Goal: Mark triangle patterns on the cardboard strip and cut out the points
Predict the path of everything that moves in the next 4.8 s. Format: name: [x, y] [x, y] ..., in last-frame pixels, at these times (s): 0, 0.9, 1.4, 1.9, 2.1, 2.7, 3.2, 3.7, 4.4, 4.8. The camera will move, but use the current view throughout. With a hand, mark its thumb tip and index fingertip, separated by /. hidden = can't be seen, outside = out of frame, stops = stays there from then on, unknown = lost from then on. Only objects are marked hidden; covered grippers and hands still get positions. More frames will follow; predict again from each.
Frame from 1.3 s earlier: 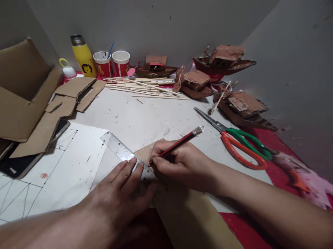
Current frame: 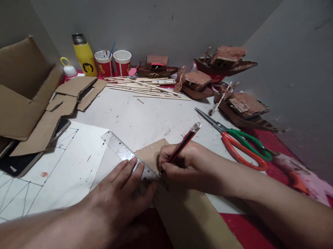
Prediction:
red pencil: [181, 146] [144, 148] [115, 133] [115, 133] [115, 133] [115, 133] [115, 133] [115, 133] [115, 133] [114, 138]
clear plastic ruler: [127, 155] [124, 160] [119, 153] [114, 150] [114, 140] [86, 131] [86, 131] [86, 131] [86, 131] [95, 133]
cardboard strip: [182, 205] [182, 205] [180, 205] [161, 244] outside hidden hidden hidden [200, 226] [175, 219]
left hand: [136, 220]/[157, 185] [137, 231]/[139, 188] [130, 199]/[135, 185] [119, 205]/[125, 194] [117, 180]/[118, 166] [131, 203]/[138, 173] [96, 158]/[102, 146] [77, 143]/[75, 129] [139, 211]/[117, 217] [90, 164]/[91, 148]
right hand: [166, 169]/[173, 176] [141, 133]/[131, 123] [165, 147]/[165, 129] [169, 189]/[174, 188] [204, 207]/[216, 200] [155, 245]/[139, 191] [140, 166]/[140, 153] [222, 169]/[209, 159] [177, 120]/[173, 115] [121, 129]/[115, 133]

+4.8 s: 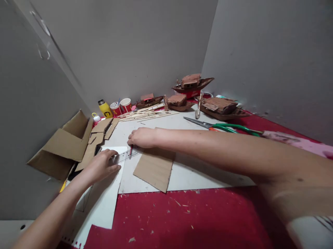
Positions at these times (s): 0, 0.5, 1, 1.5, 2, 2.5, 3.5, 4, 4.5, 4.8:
red pencil: [131, 149] [143, 119] [173, 128] [201, 178] [176, 133] [180, 119] [179, 196] [154, 131] [156, 135] [157, 133]
clear plastic ruler: [119, 158] [113, 164] [130, 174] [127, 140] [152, 149] [158, 146] [146, 148] [146, 152] [149, 163] [147, 165]
cardboard strip: [156, 165] [156, 165] [167, 161] [162, 178] [164, 177] [164, 177] [159, 178] [162, 172] [156, 162] [156, 162]
left hand: [120, 167]/[119, 158] [119, 159]/[115, 164] [136, 167]/[135, 173] [131, 140]/[128, 141] [146, 160]/[145, 161] [142, 154]/[139, 158] [140, 153]/[140, 153] [153, 163]/[146, 141] [153, 173]/[149, 147] [151, 171]/[149, 146]
right hand: [135, 144]/[132, 148] [145, 126]/[144, 122] [171, 134]/[169, 130] [196, 188]/[204, 193] [166, 140]/[166, 142] [172, 126]/[178, 130] [179, 189]/[164, 178] [152, 136]/[145, 137] [153, 141]/[147, 143] [154, 139]/[147, 142]

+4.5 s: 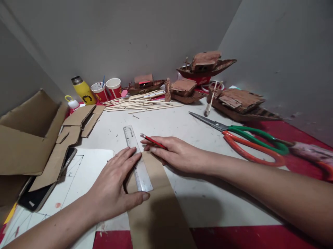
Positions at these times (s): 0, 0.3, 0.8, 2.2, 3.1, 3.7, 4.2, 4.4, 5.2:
red pencil: [155, 142] [155, 140] [155, 140] [157, 166] [169, 111] [169, 110] [156, 132] [155, 132] [164, 120]
clear plastic ruler: [137, 158] [137, 157] [135, 153] [174, 190] [145, 170] [145, 171] [144, 186] [142, 188] [142, 197]
left hand: [146, 196]/[141, 154] [144, 195]/[141, 154] [141, 185]/[137, 147] [145, 189]/[141, 187] [144, 181]/[144, 191] [148, 188]/[144, 194] [149, 180]/[142, 188] [147, 175]/[136, 179] [144, 179]/[127, 152]
right hand: [148, 149]/[139, 150] [149, 146]/[140, 148] [149, 146]/[137, 144] [155, 190]/[161, 194] [154, 123]/[158, 133] [153, 122]/[153, 132] [143, 143]/[150, 157] [145, 142]/[148, 153] [152, 123]/[147, 136]

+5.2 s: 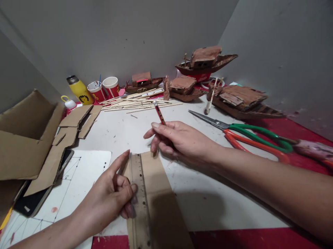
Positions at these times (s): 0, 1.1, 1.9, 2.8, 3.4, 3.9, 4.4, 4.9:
red pencil: [162, 120] [186, 143] [185, 161] [180, 163] [181, 164] [181, 165] [182, 166] [183, 168]
clear plastic ruler: [140, 201] [141, 199] [144, 213] [145, 215] [144, 215] [144, 214] [139, 215] [136, 211]
right hand: [150, 124]/[145, 137] [152, 151]/[157, 151] [154, 176]/[160, 177] [154, 177]/[158, 180] [155, 178]/[160, 185] stops

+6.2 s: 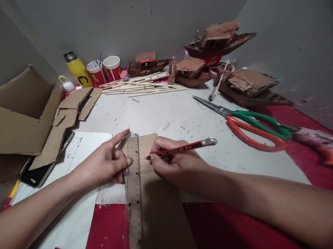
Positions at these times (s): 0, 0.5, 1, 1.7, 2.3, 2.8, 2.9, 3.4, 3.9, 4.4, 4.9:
red pencil: [181, 149] [194, 132] [192, 132] [187, 132] [186, 132] [184, 151] [182, 154] [177, 161] [175, 160] [177, 162] [177, 162]
clear plastic ruler: [134, 185] [131, 190] [126, 191] [127, 183] [126, 182] [128, 187] stops
left hand: [136, 159]/[127, 133] [133, 162]/[121, 133] [129, 164]/[115, 136] [130, 165]/[113, 139] [130, 164]/[114, 139] [129, 165]/[116, 139] [129, 165]/[116, 139] [127, 166]/[117, 140] stops
right hand: [153, 158]/[157, 162] [156, 145]/[160, 143] [154, 144]/[157, 142] [151, 143]/[154, 144] [151, 143]/[154, 143] [147, 156]/[146, 157] [147, 158]/[144, 160] [144, 166]/[141, 170] stops

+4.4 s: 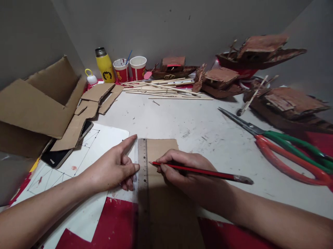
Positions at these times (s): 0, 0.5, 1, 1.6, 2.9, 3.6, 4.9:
red pencil: [200, 172] [201, 171] [201, 171] [226, 153] [243, 147] [250, 147] [238, 160]
clear plastic ruler: [141, 188] [141, 188] [142, 188] [138, 191] [171, 184] [173, 186] [172, 188]
left hand: [143, 165]/[132, 137] [143, 165]/[133, 137] [142, 165]/[134, 137] [142, 164]/[133, 136] [181, 162]/[158, 134] [182, 163]/[156, 134] [175, 164]/[157, 134]
right hand: [163, 167]/[157, 172] [164, 167]/[158, 172] [165, 167]/[158, 171] [175, 152]/[175, 151] [200, 143]/[200, 145] [207, 139]/[203, 142] [193, 161]/[194, 165]

